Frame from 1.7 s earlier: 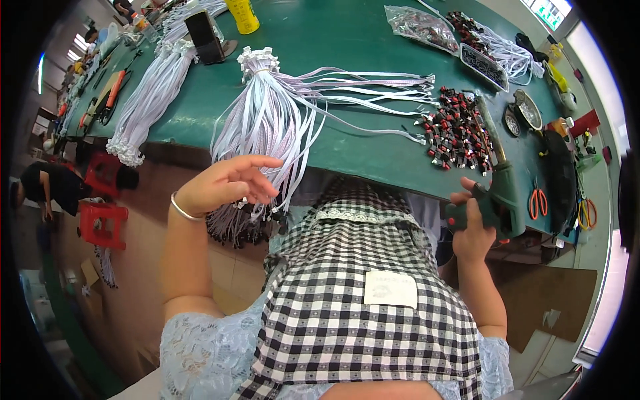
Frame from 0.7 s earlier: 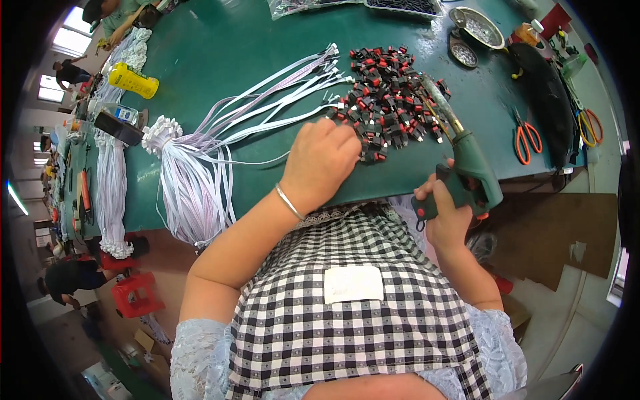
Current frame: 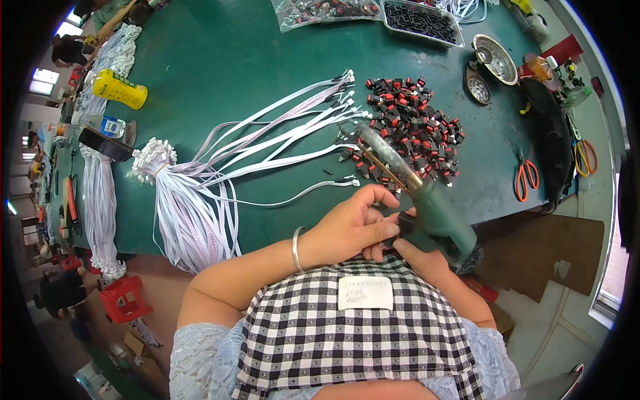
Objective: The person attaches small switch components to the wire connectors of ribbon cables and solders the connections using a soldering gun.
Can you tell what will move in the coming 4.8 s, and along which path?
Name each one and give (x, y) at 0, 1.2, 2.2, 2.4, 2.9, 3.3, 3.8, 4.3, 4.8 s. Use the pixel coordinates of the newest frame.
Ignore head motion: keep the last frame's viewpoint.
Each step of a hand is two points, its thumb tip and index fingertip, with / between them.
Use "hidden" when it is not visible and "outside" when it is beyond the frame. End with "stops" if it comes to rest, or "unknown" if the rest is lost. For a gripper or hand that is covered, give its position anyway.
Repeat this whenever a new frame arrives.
green soldering gun: (428, 200) (429, 169) (382, 153) (377, 154) (378, 157) (375, 156) (433, 259) (425, 265) (433, 260)
white ribbon cable with connector: (262, 205) (238, 210) (238, 212) (241, 217) (244, 218) (245, 216) stops
small black and red switch: hidden (382, 217) (348, 213) (346, 212) (345, 214) (344, 212) (342, 192) stops
left hand: (396, 230)/(395, 212) (310, 201)/(323, 191) (325, 225)/(322, 220) (331, 225)/(327, 219) (331, 224)/(328, 218) (332, 221)/(330, 216) (331, 202)/(328, 200) stops
right hand: (392, 246)/(395, 214) (389, 221)/(394, 194) (356, 212)/(364, 184) (354, 211)/(359, 186) (352, 209)/(356, 197) (352, 210)/(356, 195) (416, 252)/(416, 238) (407, 266)/(410, 263) (412, 271)/(416, 251)

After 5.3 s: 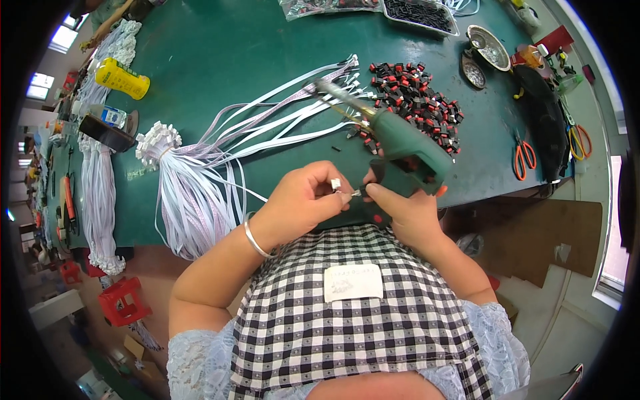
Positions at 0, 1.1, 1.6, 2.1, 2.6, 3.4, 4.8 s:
green soldering gun: (394, 133) (399, 137) (397, 137) (407, 137) (413, 145) (405, 173) (438, 254)
white ribbon cable with connector: (254, 194) (257, 192) (259, 192) (259, 188) (255, 193) (262, 194) (267, 189)
small black and red switch: (364, 190) (365, 195) (366, 196) (369, 190) (372, 192) (372, 201) (373, 172)
left hand: (344, 199)/(339, 194) (341, 200)/(343, 175) (346, 200)/(347, 175) (346, 199)/(349, 173) (343, 192)/(351, 180) (354, 206)/(352, 202) (358, 183)/(353, 181)
right hand: (372, 190)/(378, 155) (374, 193)/(383, 162) (374, 192)/(382, 162) (381, 187)/(387, 163) (381, 195)/(389, 169) (377, 207)/(373, 189) (423, 260)/(427, 244)

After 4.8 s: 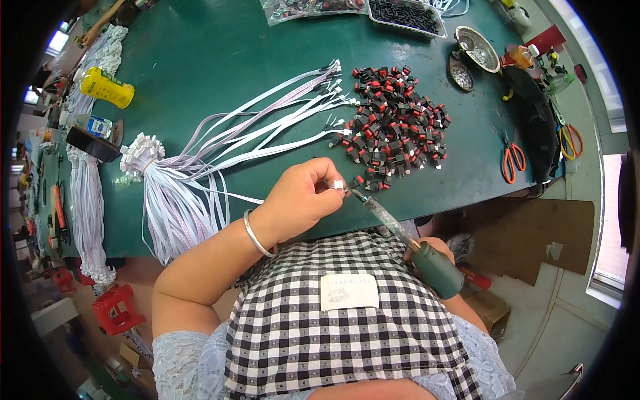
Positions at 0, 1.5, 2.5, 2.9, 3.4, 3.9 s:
green soldering gun: (426, 260) (396, 171) (393, 170) (458, 155) (371, 185) (488, 146)
white ribbon cable with connector: (250, 200) (242, 204) (243, 209) (221, 278) (235, 260) (235, 260)
white ribbon cable with connector: (255, 154) (255, 154) (255, 154) (255, 154) (255, 154) (230, 161)
small black and red switch: (357, 182) (360, 215) (355, 219) (260, 303) hidden hidden
left hand: (342, 193)/(337, 191) (327, 219)/(326, 207) (333, 216)/(335, 204) (224, 285)/(258, 262) (284, 199)/(282, 190) (313, 131)/(310, 124)
right hand: (411, 266)/(414, 251) (364, 221)/(367, 206) (367, 217)/(376, 185) (429, 185)/(433, 171) (393, 180)/(393, 164) (440, 187)/(457, 158)

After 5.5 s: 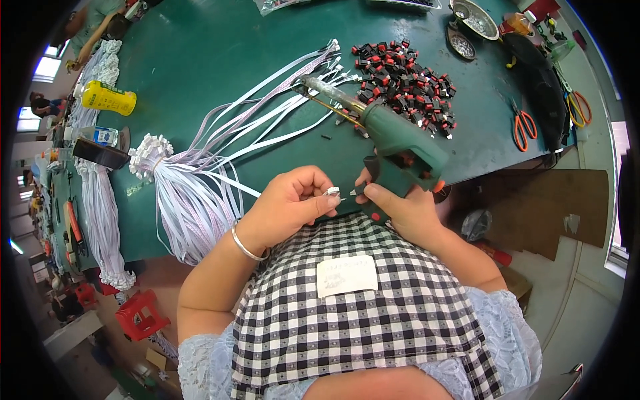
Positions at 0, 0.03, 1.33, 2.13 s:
green soldering gun: (385, 126) (384, 126) (444, 216) (434, 230)
small black and red switch: (360, 189) (359, 189) (351, 165) (353, 158)
left hand: (334, 197)/(335, 194) (335, 198)/(335, 195) (339, 174)/(336, 178) (341, 171)/(340, 169)
right hand: (370, 185)/(368, 168) (368, 187)/(367, 168) (426, 215)/(425, 194) (414, 236)/(413, 229)

